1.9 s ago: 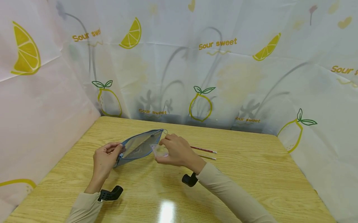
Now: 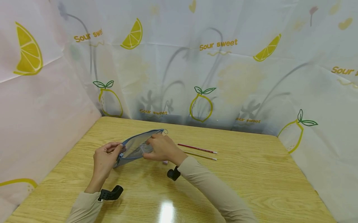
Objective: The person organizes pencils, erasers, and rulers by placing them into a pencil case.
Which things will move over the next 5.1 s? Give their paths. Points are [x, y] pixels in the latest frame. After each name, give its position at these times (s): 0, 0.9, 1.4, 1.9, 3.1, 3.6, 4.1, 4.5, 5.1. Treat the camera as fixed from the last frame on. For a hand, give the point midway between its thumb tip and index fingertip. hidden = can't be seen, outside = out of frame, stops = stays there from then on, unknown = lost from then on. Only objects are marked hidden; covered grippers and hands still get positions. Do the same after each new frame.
clear triangle ruler: [146, 149] [142, 149] [140, 150] [139, 151] [137, 153] [137, 153] hidden hidden hidden
right hand: [141, 150] [138, 150] [135, 151] [133, 153] [134, 156] [134, 153] [135, 151] [136, 149] [139, 146]

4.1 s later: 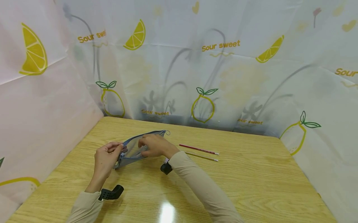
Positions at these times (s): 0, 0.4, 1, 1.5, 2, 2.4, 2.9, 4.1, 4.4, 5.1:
right hand: [136, 151] [138, 149] [141, 146] [144, 144] [148, 143] [152, 144] [162, 144] [179, 148] [179, 151] [179, 158]

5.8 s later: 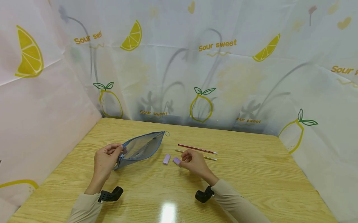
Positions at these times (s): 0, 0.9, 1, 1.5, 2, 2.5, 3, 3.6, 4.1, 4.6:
purple eraser: [177, 162] [178, 162] [178, 162] [178, 162] [178, 161] [178, 159] [180, 155] [180, 153] [180, 152] [175, 151]
right hand: [177, 162] [177, 164] [177, 164] [177, 164] [176, 163] [176, 161] [177, 157] [179, 156] [180, 155] [174, 153]

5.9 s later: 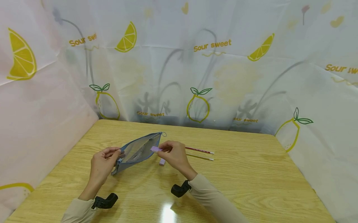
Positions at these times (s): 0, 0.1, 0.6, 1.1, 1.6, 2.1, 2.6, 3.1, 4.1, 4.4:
purple eraser: [156, 149] [155, 149] [152, 149] [149, 151] [148, 154] [146, 153] stops
right hand: [155, 151] [154, 151] [151, 151] [147, 152] [145, 155] [146, 154] [146, 152] [147, 150] [156, 148] [158, 148]

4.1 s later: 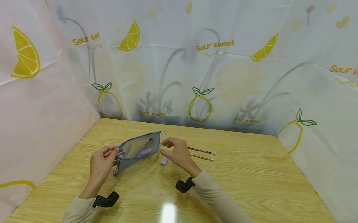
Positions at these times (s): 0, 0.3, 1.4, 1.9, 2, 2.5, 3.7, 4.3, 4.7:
purple eraser: [164, 160] [164, 160] [164, 160] [164, 160] [164, 159] [164, 159] [165, 157] [166, 155] [166, 153]
right hand: [157, 148] [160, 148] [163, 158] [161, 161] [162, 161] [162, 162] [162, 160] [163, 157] [164, 155]

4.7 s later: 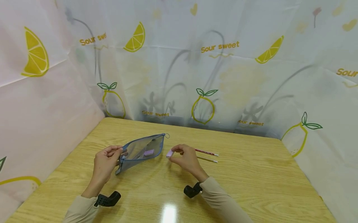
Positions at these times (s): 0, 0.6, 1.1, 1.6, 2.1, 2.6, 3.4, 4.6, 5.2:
purple eraser: [169, 153] [166, 150] [158, 147] [153, 147] [151, 147] [150, 147] [148, 151] stops
right hand: [167, 155] [163, 151] [155, 150] [150, 149] [148, 150] [147, 150] [144, 153] [146, 151] [146, 149]

